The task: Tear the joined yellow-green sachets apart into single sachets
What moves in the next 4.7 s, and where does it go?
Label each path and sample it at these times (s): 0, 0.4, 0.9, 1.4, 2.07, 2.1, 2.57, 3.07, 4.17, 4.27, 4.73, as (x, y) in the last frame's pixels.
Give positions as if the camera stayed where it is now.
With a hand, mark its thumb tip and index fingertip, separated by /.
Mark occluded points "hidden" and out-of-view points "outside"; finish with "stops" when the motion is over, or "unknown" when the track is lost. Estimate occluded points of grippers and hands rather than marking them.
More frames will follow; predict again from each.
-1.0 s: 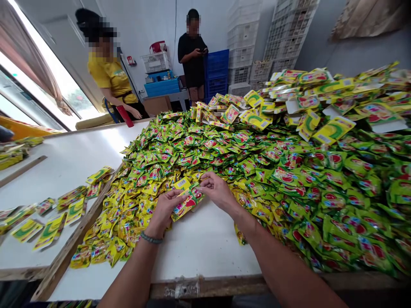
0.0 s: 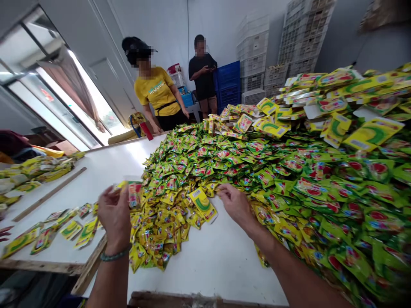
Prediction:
yellow watermelon-print carton: (203, 204) (203, 204) (203, 204) (203, 204) (203, 204) (203, 204) (203, 204) (212, 205) (208, 212) (208, 212) (205, 213)
small yellow and green sachets: hidden hidden (221, 190) (224, 191) (214, 205) (214, 205) (215, 201) (234, 185) (215, 199) hidden hidden
left hand: (135, 187)/(122, 184) (204, 211)/(197, 192) (176, 188)/(172, 180) (177, 189)/(175, 182) (211, 203)/(209, 204) (210, 202)/(208, 205) (211, 207)/(205, 196) (211, 206)/(209, 201) (212, 209)/(211, 205) (211, 208)/(210, 203) (208, 210)/(208, 205)
right hand: (221, 194)/(217, 190) (233, 205)/(224, 205) (220, 191)/(219, 192) (219, 192)/(220, 189) (213, 204)/(215, 196) (213, 204)/(215, 196) (213, 201)/(213, 199) (229, 180)/(230, 180) (214, 197)/(219, 198) (214, 198)/(217, 199) (213, 199)/(215, 203)

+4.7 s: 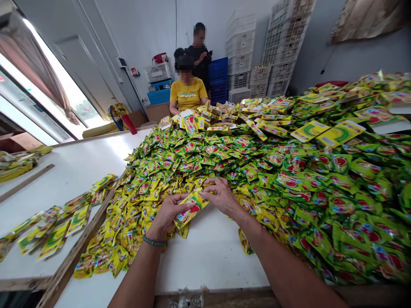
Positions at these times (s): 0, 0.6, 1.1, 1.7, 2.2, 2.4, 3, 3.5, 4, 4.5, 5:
yellow watermelon-print carton: (189, 210) (174, 211) hidden hidden hidden hidden hidden hidden hidden hidden hidden
yellow watermelon-print carton: hidden hidden hidden hidden hidden hidden hidden hidden (185, 169) (191, 203) (193, 205)
small yellow and green sachets: hidden hidden hidden hidden (200, 192) (199, 189) (203, 190) (207, 186) (218, 174) (207, 190) (206, 185)
left hand: (194, 205)/(194, 199) (182, 198)/(181, 197) (156, 187)/(150, 181) (146, 182)/(149, 181) (201, 198)/(200, 194) (196, 196)/(193, 194) (202, 187)/(196, 182) (201, 121)/(190, 121) (190, 173)/(188, 172) (188, 199)/(188, 200) (195, 204)/(195, 196)
right hand: (199, 194)/(200, 197) (198, 189)/(190, 193) (201, 186)/(196, 191) (200, 187)/(196, 194) (202, 187)/(203, 185) (205, 183)/(202, 185) (203, 185)/(203, 187) (202, 189)/(202, 182) (216, 173)/(215, 168) (204, 191)/(205, 187) (202, 189)/(205, 185)

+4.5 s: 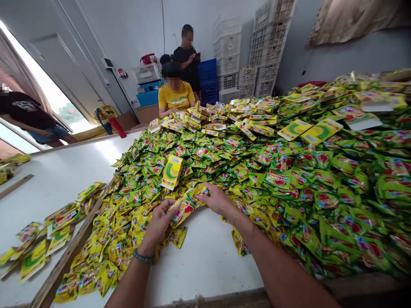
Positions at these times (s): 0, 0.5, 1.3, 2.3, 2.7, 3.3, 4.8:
yellow watermelon-print carton: (184, 209) (186, 210) (182, 215) (178, 218) hidden hidden hidden
small yellow and green sachets: hidden hidden hidden hidden hidden (200, 186) (196, 199)
left hand: (180, 205)/(180, 205) (188, 209)/(187, 200) (184, 209)/(184, 203) (180, 208)/(180, 204) unknown
right hand: (197, 195)/(197, 190) (195, 193)/(197, 188) (192, 202)/(195, 199) (179, 211)/(182, 218) (171, 227)/(179, 224) (203, 184)/(203, 185) (198, 199)/(199, 192)

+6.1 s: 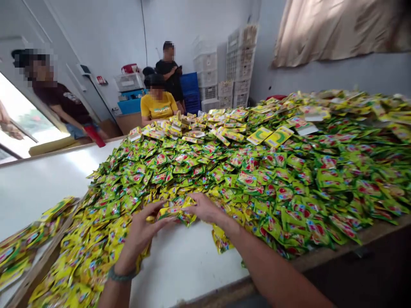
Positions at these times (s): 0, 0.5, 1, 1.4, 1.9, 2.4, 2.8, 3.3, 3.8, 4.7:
yellow watermelon-print carton: (168, 211) (171, 215) (181, 220) (178, 220) (174, 220) (170, 221) (144, 218) hidden hidden hidden
small yellow and green sachets: (187, 210) (192, 198) (191, 197) (187, 197) hidden hidden hidden hidden hidden hidden
small yellow and green sachets: hidden hidden hidden hidden hidden hidden hidden hidden (185, 203) (177, 206)
left hand: (171, 217)/(167, 204) (169, 213)/(168, 206) (184, 221)/(183, 210) (179, 215)/(181, 207) (175, 212)/(176, 206) (173, 214)/(174, 209) (143, 212)/(144, 213) (136, 206)/(135, 198) (163, 206)/(158, 206) (166, 210)/(159, 205)
right hand: (183, 210)/(185, 208) (188, 195)/(189, 194) (188, 194)/(190, 191) (184, 196)/(187, 199) (183, 199)/(183, 198) (173, 213)/(176, 213) (177, 205)/(179, 191) (182, 209)/(173, 203) (186, 202)/(182, 197) (179, 200)/(186, 208)

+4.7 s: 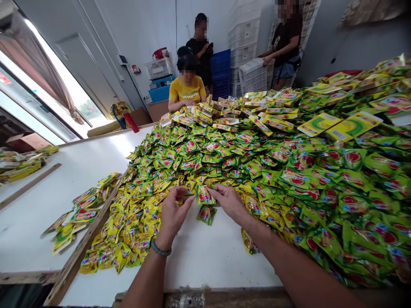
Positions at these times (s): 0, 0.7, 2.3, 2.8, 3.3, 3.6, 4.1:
yellow watermelon-print carton: hidden hidden hidden (245, 83) (164, 156) (171, 211) (165, 214)
yellow watermelon-print carton: hidden hidden hidden (219, 135) (179, 171) (172, 189) (172, 189)
left hand: (195, 197)/(187, 191) (196, 197)/(195, 197) unknown
right hand: (208, 189)/(214, 198) (210, 189)/(209, 190) (289, 96)/(288, 98) (222, 117)/(223, 117) (184, 174)/(188, 169) (203, 208)/(201, 202) (227, 186)/(228, 185)

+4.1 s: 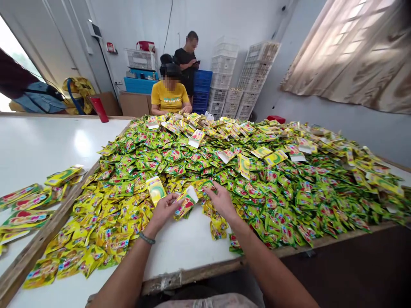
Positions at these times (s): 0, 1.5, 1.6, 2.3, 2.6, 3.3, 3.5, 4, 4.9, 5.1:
yellow watermelon-print carton: (185, 204) (148, 217) (150, 219) (173, 214) (173, 211) (23, 227) stops
yellow watermelon-print carton: (157, 191) (157, 191) (157, 191) (157, 191) (157, 191) (157, 191) (158, 192) (172, 202) (182, 215) (181, 217)
small yellow and green sachets: (208, 188) (190, 197) (190, 197) hidden hidden hidden hidden hidden hidden hidden
small green sachets: hidden hidden hidden hidden hidden (185, 210) (184, 215) (225, 203) (216, 203) (206, 202)
left hand: (183, 202)/(182, 202) (181, 204)/(182, 199) (181, 206)/(183, 201) (184, 211)/(185, 206) (184, 209)/(184, 205) (120, 180)/(103, 181) (163, 188)/(145, 187) (172, 200)/(176, 202) (187, 213)/(189, 209) (186, 211)/(190, 207)
right hand: (205, 190)/(205, 189) (188, 192)/(192, 196) (187, 192)/(192, 197) unknown

